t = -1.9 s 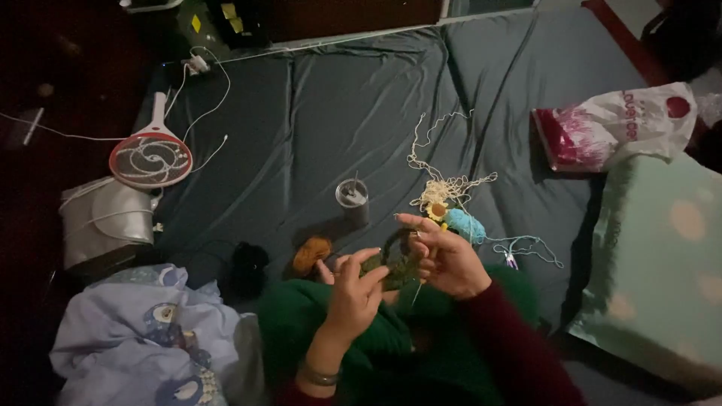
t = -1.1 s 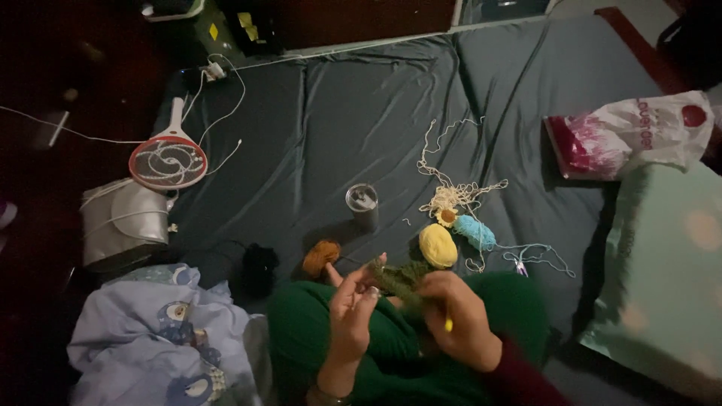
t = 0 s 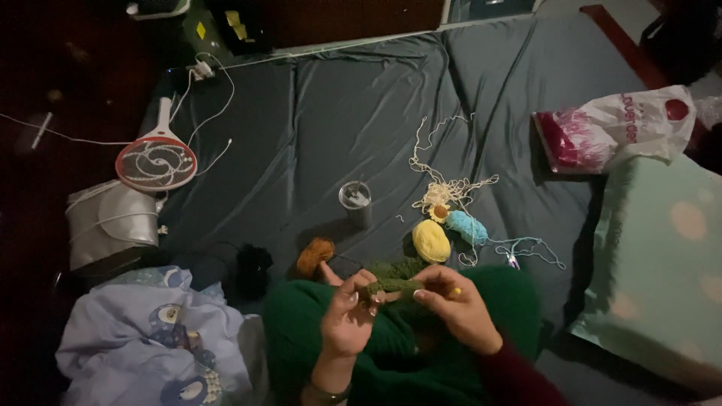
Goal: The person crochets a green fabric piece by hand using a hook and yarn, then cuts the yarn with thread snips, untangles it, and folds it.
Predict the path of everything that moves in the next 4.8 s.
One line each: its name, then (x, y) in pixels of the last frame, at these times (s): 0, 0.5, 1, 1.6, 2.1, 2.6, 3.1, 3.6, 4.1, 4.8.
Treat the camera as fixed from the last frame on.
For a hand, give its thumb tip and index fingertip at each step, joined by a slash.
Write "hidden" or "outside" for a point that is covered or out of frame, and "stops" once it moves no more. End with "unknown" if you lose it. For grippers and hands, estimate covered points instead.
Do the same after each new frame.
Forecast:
green crocheted piece: (393, 289) (406, 310) (407, 306) (391, 284) (386, 269) (391, 283) (384, 282) (387, 277) (403, 304) (406, 304)
yellow crochet hook: (456, 292) (454, 299) (451, 298) (468, 269) (445, 289) (447, 293) (452, 294) (450, 286) (437, 308) (451, 273)
left hand: (356, 292)/(368, 285) (385, 301)/(372, 320) (400, 306)/(402, 314) (360, 270)/(402, 270) (341, 268)/(378, 243) (346, 271)/(388, 250) (343, 271)/(384, 251) (395, 294)/(388, 254) (405, 320)/(415, 293) (406, 323)/(405, 285)
right hand: (415, 294)/(414, 286) (425, 314)/(421, 314) (418, 302)/(421, 311) (439, 259)/(437, 252) (410, 286)/(406, 270) (414, 290)/(419, 300) (418, 292)/(426, 304) (420, 281)/(425, 288) (410, 290)/(405, 288) (426, 265)/(420, 281)

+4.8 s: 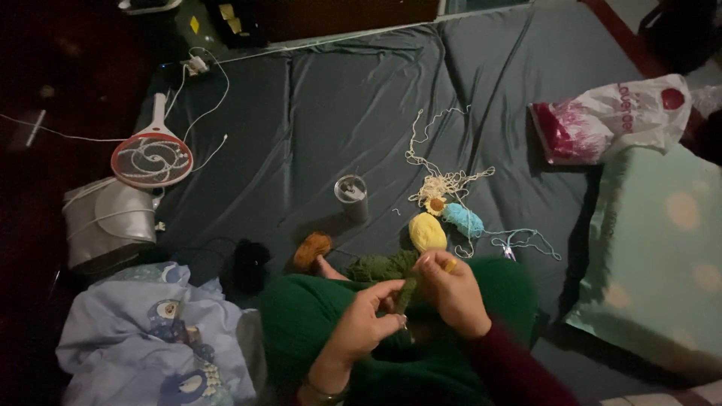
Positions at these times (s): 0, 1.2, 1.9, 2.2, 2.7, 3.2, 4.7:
green crocheted piece: (405, 297) (410, 340) (404, 328) (350, 284) (414, 264) (409, 280) (395, 281)
yellow crochet hook: (450, 265) (549, 296) (551, 330) (552, 345) stops
purple thread snips: (508, 251) (508, 251) (508, 251) (508, 251) (517, 259) hidden (401, 286)
left hand: (406, 316)/(405, 279) (404, 342)/(410, 339) (393, 312)/(398, 315) (335, 272)/(338, 268) (404, 249)/(402, 250) (401, 260)/(407, 256) (379, 274)/(386, 278)
right hand: (425, 257)/(419, 274) (566, 295)/(554, 293) (531, 332)/(563, 337) (443, 298)/(446, 281) (496, 269)/(504, 259) (540, 288)/(540, 293) (398, 299)/(412, 303)

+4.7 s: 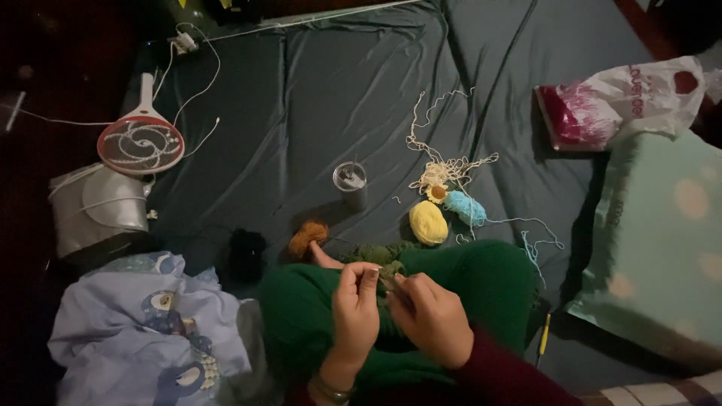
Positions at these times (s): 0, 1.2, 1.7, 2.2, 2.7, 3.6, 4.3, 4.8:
green crocheted piece: (388, 277) (388, 291) (390, 294) (391, 294) (391, 288) (394, 279) (380, 277) (380, 272)
purple thread snips: (394, 288) (397, 282) (397, 290) (397, 292) (397, 285) (433, 266) (453, 266) (433, 275)
left hand: (372, 270)/(379, 273) (382, 292)/(381, 278) (384, 305)/(380, 287) (385, 307)/(379, 291) (382, 299)/(382, 288) (377, 279)/(371, 264) (360, 271)/(347, 246) (345, 265)/(308, 244)
right hand: (392, 296)/(406, 300) (399, 292)/(406, 289) (396, 302)/(404, 289) (396, 300)/(410, 308) (397, 294)/(405, 291) (406, 261)/(415, 283) (427, 261)/(417, 269) (401, 284)/(405, 276)

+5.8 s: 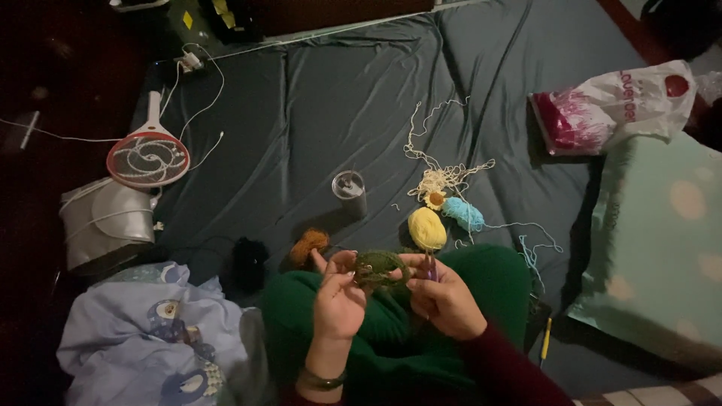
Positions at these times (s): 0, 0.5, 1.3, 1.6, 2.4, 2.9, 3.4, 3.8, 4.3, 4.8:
green crocheted piece: (381, 271) (387, 269) (390, 292) (390, 282) (385, 288) (384, 290) (386, 292) (382, 286) (389, 290) (403, 280)
purple thread snips: (431, 270) (432, 282) (419, 290) (427, 282) (391, 288) (390, 285) (391, 284) (422, 284) (417, 279) (431, 249)
left hand: (349, 274)/(317, 250) (373, 278)/(373, 267) (382, 284)/(385, 281) (375, 275)/(376, 280) (372, 278)/(376, 287) (374, 282)/(379, 283) (375, 288)/(379, 287) (357, 270)/(371, 276) (375, 275)/(379, 281) (346, 239)/(348, 255)
right hand: (408, 282)/(399, 259) (404, 285)/(400, 273) (398, 289)/(393, 294) (408, 282)/(415, 262) (393, 293)/(410, 308) (390, 295)/(402, 302) (396, 292)/(405, 301) (395, 286)/(410, 264) (399, 288)/(415, 297) (416, 251)/(422, 262)

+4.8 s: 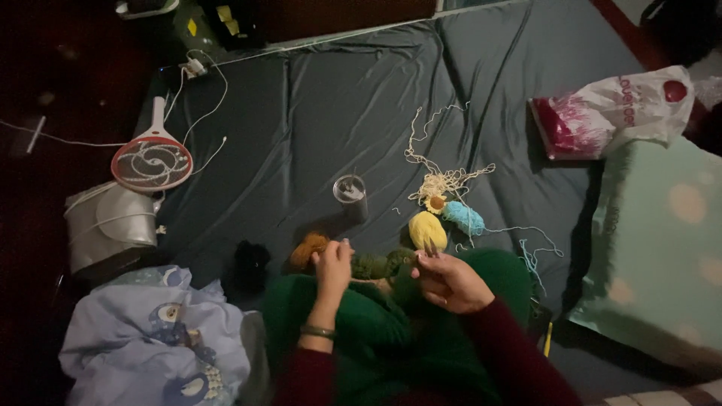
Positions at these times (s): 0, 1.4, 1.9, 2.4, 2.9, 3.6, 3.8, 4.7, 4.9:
green crocheted piece: (404, 282) (387, 262) (395, 268) (398, 270) (396, 274) (397, 280) (392, 285) (397, 299) (396, 300)
purple thread snips: (431, 250) (440, 272) (446, 261) (431, 279) (424, 282) (422, 282) (421, 284) (434, 279) (434, 278)
left hand: (347, 242)/(349, 257) (376, 280)/(389, 279) (382, 280)/(389, 270) (397, 293)/(397, 294) (395, 292)/(395, 295) (392, 288)/(395, 295) (377, 279)/(384, 283) (377, 286)/(377, 287) (374, 286)/(375, 287)
right hand: (416, 253)/(422, 264) (419, 279)/(404, 254) (425, 269)/(435, 279) (410, 284)/(409, 287) (404, 294)/(393, 281) (403, 297)/(397, 282) (404, 297)/(406, 295) (408, 289)/(406, 292) (409, 288)/(407, 293)

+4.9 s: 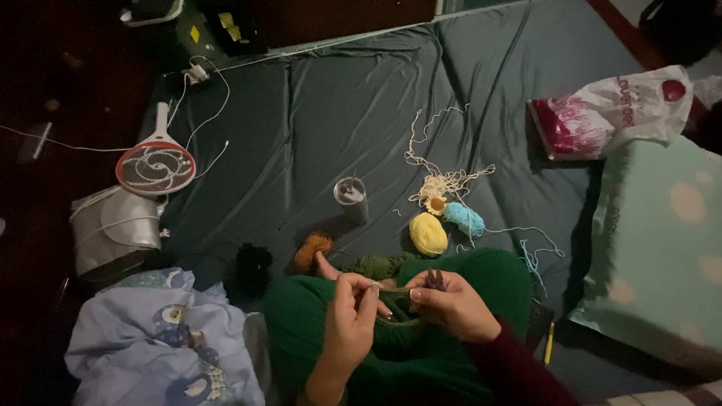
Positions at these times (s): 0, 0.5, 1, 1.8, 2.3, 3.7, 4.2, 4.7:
green crocheted piece: (397, 302) (388, 279) (389, 282) (391, 289) (387, 284) (386, 283) (387, 282) (393, 270)
left hand: (375, 289)/(376, 290) (348, 272)/(349, 278) (367, 275)/(359, 261) (377, 287)/(375, 269) (367, 281)/(371, 268) (368, 281)/(372, 267) (368, 282)/(371, 266) (388, 305)/(401, 301)
right hand: (410, 291)/(408, 296) (412, 272)/(424, 293) (408, 278)/(419, 286) (403, 284)/(397, 286) (405, 288)/(405, 288) (405, 289)/(404, 291) (408, 291)/(404, 288) (426, 264)/(407, 258)

